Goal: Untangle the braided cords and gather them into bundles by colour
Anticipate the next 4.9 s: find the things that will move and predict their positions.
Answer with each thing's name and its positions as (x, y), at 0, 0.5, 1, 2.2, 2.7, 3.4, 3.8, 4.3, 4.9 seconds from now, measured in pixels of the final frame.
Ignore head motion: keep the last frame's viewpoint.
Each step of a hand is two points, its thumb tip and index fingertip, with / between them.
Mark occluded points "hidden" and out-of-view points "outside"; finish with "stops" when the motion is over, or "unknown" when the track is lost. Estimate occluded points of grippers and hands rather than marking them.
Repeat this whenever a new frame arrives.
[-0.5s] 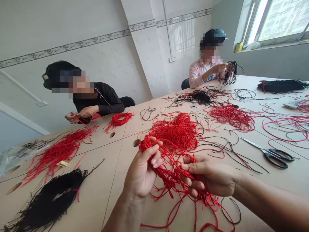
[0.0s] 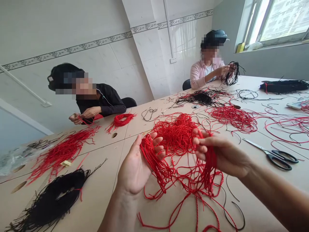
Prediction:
bundle of red braided cords: (157, 161) (163, 170) (156, 164) (176, 167) (176, 164) (174, 163) (177, 161) (178, 161) (179, 163)
left hand: (143, 137)/(154, 134) (146, 145)/(166, 140) (159, 156)/(167, 151) (175, 165)/(185, 156) (178, 170)/(185, 159) (188, 179)/(187, 150) (169, 165)/(178, 152) (183, 172)/(188, 160) (176, 158)/(182, 170)
right hand: (201, 145)/(198, 135) (174, 161)/(181, 150) (180, 139)/(184, 138) (181, 150)/(184, 139) (177, 150)/(182, 140) (174, 165)/(181, 152) (176, 159)/(180, 148) (176, 165)/(182, 148) (178, 143)/(177, 143)

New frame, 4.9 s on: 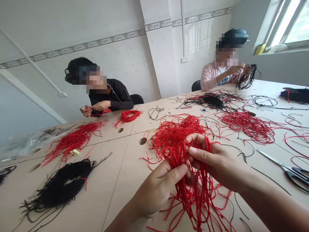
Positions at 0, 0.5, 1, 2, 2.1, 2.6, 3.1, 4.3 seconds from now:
bundle of red braided cords: (188, 169) (185, 167) (185, 168) (181, 163) (181, 162) (186, 163) (188, 170) (183, 174)
left hand: (185, 163)/(190, 177) (190, 176)/(194, 188) (153, 144)/(191, 148) (166, 158)/(163, 149) (167, 159)/(163, 145) (166, 152)/(171, 154) (171, 166)/(172, 162) (163, 153)/(167, 154)
right hand: (188, 148)/(186, 147) (172, 169)/(175, 152) (192, 183)/(184, 155) (182, 170)/(174, 141) (182, 176)/(173, 141) (185, 186)/(170, 139) (180, 188)/(170, 144) (175, 187)/(165, 150)

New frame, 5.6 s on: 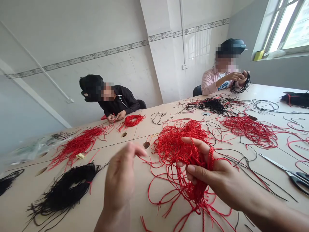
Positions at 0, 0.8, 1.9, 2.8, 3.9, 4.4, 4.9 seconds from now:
bundle of red braided cords: (194, 171) (193, 177) (190, 167) (178, 165) (171, 172) (170, 170) (180, 177)
left hand: (136, 144)/(145, 152) (175, 167)/(176, 171) unknown
right hand: (186, 165)/(180, 140) (187, 167)/(176, 146) (182, 180)/(173, 148) (180, 165)/(176, 152) (199, 188)/(204, 189) (195, 164)/(195, 167) (184, 179)/(167, 151)

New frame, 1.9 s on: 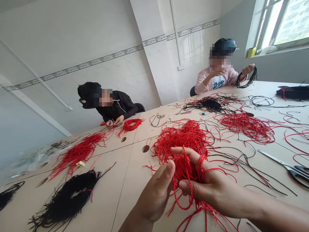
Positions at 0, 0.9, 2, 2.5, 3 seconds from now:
bundle of red braided cords: (186, 169) (175, 167) (169, 175) (168, 173) (177, 179)
right hand: (178, 182)/(170, 151) (176, 167)/(172, 154) (194, 189)/(200, 190) (191, 165)/(192, 168) (179, 181)/(163, 154)

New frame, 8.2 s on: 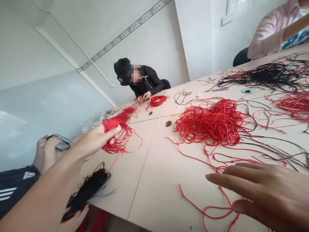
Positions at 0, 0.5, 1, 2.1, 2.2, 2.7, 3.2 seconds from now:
bundle of red braided cords: (115, 134) (128, 157) (144, 156) stops
small bunch of loose red cords: (225, 203) (225, 203) (225, 203) outside outside (249, 193) outside
left hand: (125, 129)/(119, 135) (143, 159)/(140, 153) (198, 204)/(202, 193) (237, 199)/(237, 193) (235, 194)/(238, 198) (237, 189)/(236, 199) (206, 152)/(212, 150)

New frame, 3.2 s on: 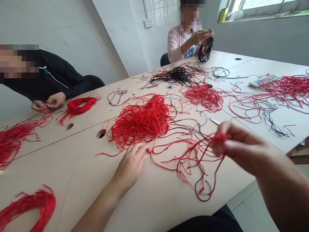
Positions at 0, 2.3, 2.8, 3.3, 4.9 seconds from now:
small bunch of loose red cords: (208, 155) hidden hidden (194, 171) (184, 162)
tangled pile of red cords: (141, 120) (141, 120) (140, 119) (137, 127) (138, 132)
left hand: (145, 154)/(151, 149) (164, 198)/(164, 190) (156, 115)/(152, 111) (122, 135)/(123, 133) (121, 139)/(120, 134)

